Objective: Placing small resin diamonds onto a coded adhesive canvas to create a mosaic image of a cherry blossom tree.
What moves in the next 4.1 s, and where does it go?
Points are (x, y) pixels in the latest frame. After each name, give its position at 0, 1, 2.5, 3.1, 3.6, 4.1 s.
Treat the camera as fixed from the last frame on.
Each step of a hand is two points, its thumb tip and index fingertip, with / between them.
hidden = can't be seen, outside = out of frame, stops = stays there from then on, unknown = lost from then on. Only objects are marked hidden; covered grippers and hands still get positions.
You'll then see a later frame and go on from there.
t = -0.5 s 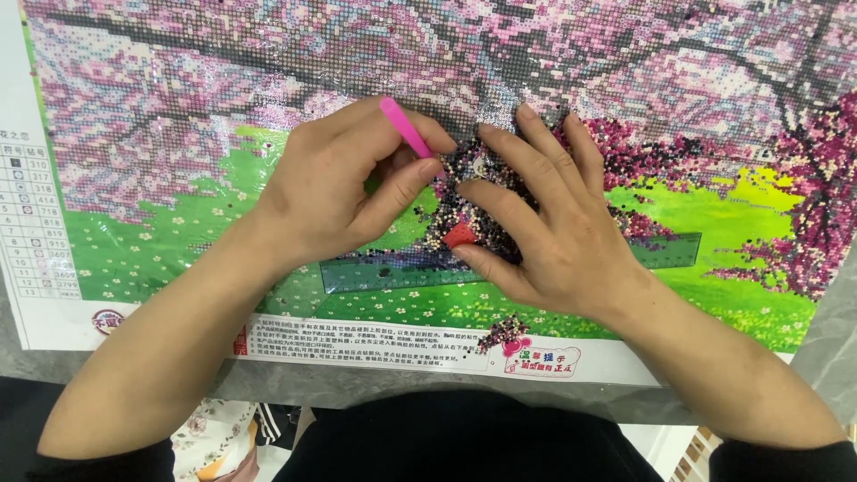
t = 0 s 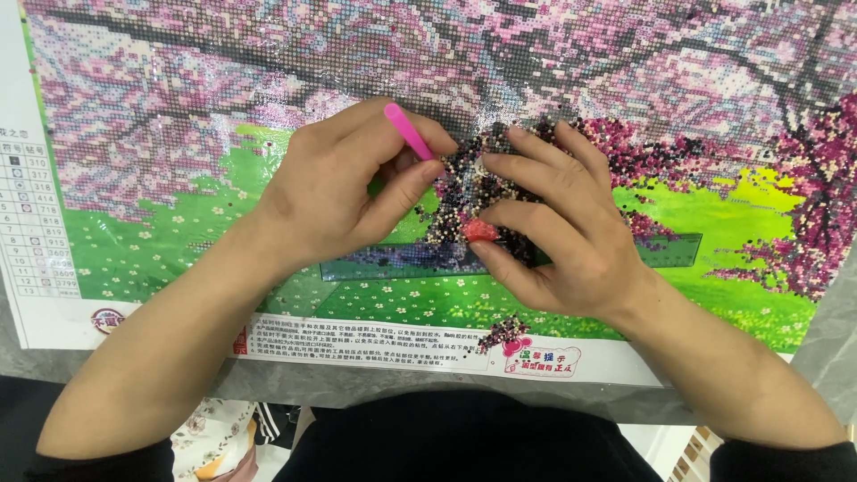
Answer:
pink diamond painting pen: (412, 137) (410, 141) (387, 121) (388, 122) (389, 125) (391, 141)
red wax square: (481, 232) (474, 229) (489, 227) (489, 250) stops
left hand: (441, 166)/(446, 145) (440, 164)/(437, 151) (429, 151)/(430, 145) (429, 155)/(431, 146) (432, 156)/(431, 147) (434, 169)/(438, 158)
right hand: (472, 239)/(483, 221) (464, 239)/(477, 227) (481, 244)/(497, 226) (486, 276)/(496, 274) (497, 276)/(505, 270) (509, 247)/(516, 247)

